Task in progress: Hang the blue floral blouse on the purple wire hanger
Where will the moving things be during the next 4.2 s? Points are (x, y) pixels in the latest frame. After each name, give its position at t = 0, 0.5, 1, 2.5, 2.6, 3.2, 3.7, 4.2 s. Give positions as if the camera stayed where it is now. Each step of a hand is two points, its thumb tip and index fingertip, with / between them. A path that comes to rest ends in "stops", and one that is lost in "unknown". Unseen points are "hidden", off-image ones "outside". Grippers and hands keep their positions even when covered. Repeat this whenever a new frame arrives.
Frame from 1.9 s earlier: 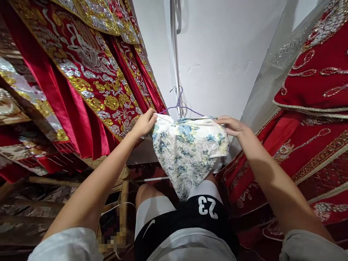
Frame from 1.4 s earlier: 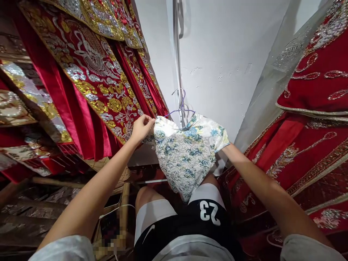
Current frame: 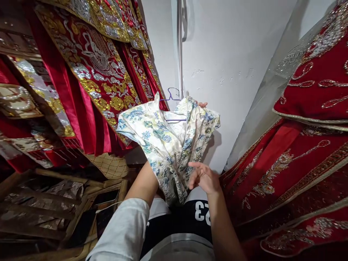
blue floral blouse: hidden (172, 152) (171, 154) (176, 151) (175, 152) (174, 149) (185, 156) (186, 179)
right hand: (203, 168)/(187, 166) (183, 162)/(183, 168) (181, 163)/(181, 172) (180, 120)/(179, 123) (180, 121)/(180, 123) (181, 142)/(184, 146) (197, 160)/(197, 166) unknown

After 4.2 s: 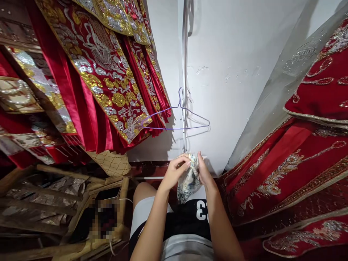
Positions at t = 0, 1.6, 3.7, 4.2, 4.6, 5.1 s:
blue floral blouse: (189, 178) (181, 152) (185, 142) (143, 170) (172, 146) (183, 152)
purple wire hanger: (178, 116) (178, 116) (171, 97) (182, 105) (189, 110) (185, 115)
left hand: (189, 161)/(189, 166) (155, 129)/(154, 131) (158, 117)/(155, 117) unknown

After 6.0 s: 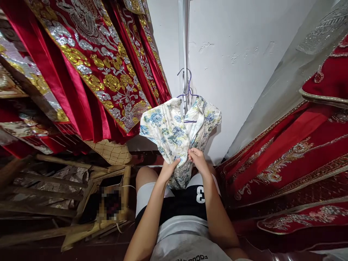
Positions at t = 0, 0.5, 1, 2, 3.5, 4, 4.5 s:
blue floral blouse: (181, 138) (186, 136) (186, 137) (189, 137) (180, 147) (181, 143) (189, 141)
left hand: (180, 158)/(175, 150) (187, 156)/(187, 157) (182, 131)/(183, 123) (154, 134)/(153, 139) (156, 130)/(152, 129) (161, 108)/(167, 106) (164, 99)/(159, 102)
right hand: (188, 150)/(189, 156) (189, 146)/(190, 151) (191, 105)/(191, 110) (191, 145)/(191, 150) (204, 123)/(203, 125) (214, 123)/(216, 106) (213, 114)/(210, 117)

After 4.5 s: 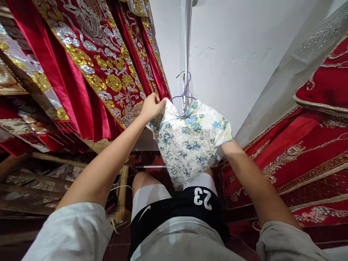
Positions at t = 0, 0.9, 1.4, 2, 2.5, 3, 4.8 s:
blue floral blouse: (188, 141) (173, 161) (176, 149) (178, 142) (181, 138) (181, 137) (187, 167)
right hand: (212, 116)/(209, 118) (186, 178)/(173, 150) (201, 152)/(183, 158) (179, 160)/(185, 167) (183, 160)/(182, 169) (189, 124)/(190, 130) (195, 143)/(182, 144)

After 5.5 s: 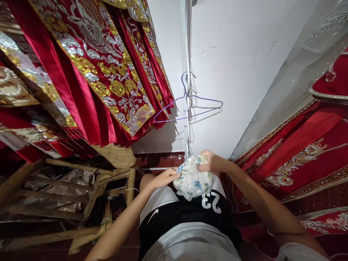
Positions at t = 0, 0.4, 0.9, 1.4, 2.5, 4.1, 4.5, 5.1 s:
blue floral blouse: (193, 178) (185, 157) (186, 148) (184, 144) (191, 143) (183, 154) (139, 176) (187, 134)
purple wire hanger: (186, 105) (186, 105) (186, 105) (194, 106) (187, 99) (162, 111) (139, 131) (188, 91)
left hand: (182, 174)/(177, 183) (170, 161)/(162, 164) (161, 135)/(159, 135) (165, 114)/(165, 115) (163, 105)/(162, 104) (165, 95)/(166, 105) (156, 91)/(175, 106) unknown
right hand: (197, 171)/(200, 170) (203, 119)/(197, 113) (213, 121)/(210, 122) (212, 129)/(208, 129) (223, 113)/(220, 115) (179, 132)/(182, 133) (186, 125)/(188, 124) (238, 100)/(232, 102)

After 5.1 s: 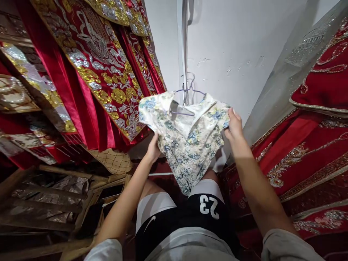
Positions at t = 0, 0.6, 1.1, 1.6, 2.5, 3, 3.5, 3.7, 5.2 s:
blue floral blouse: (185, 139) (177, 149) (177, 147) (188, 142) (180, 139) (190, 150) (194, 169) (191, 162) (191, 144)
purple wire hanger: (185, 100) (187, 112) (187, 112) (187, 112) (187, 112) (187, 112) (187, 112) (187, 112) (187, 107)
right hand: (231, 107)/(226, 109) (213, 148)/(212, 147) (186, 158)/(186, 164) (191, 119)/(193, 121) (186, 139)/(188, 146) (194, 155)/(197, 161) (188, 148)/(187, 149) (193, 135)/(193, 131) unknown

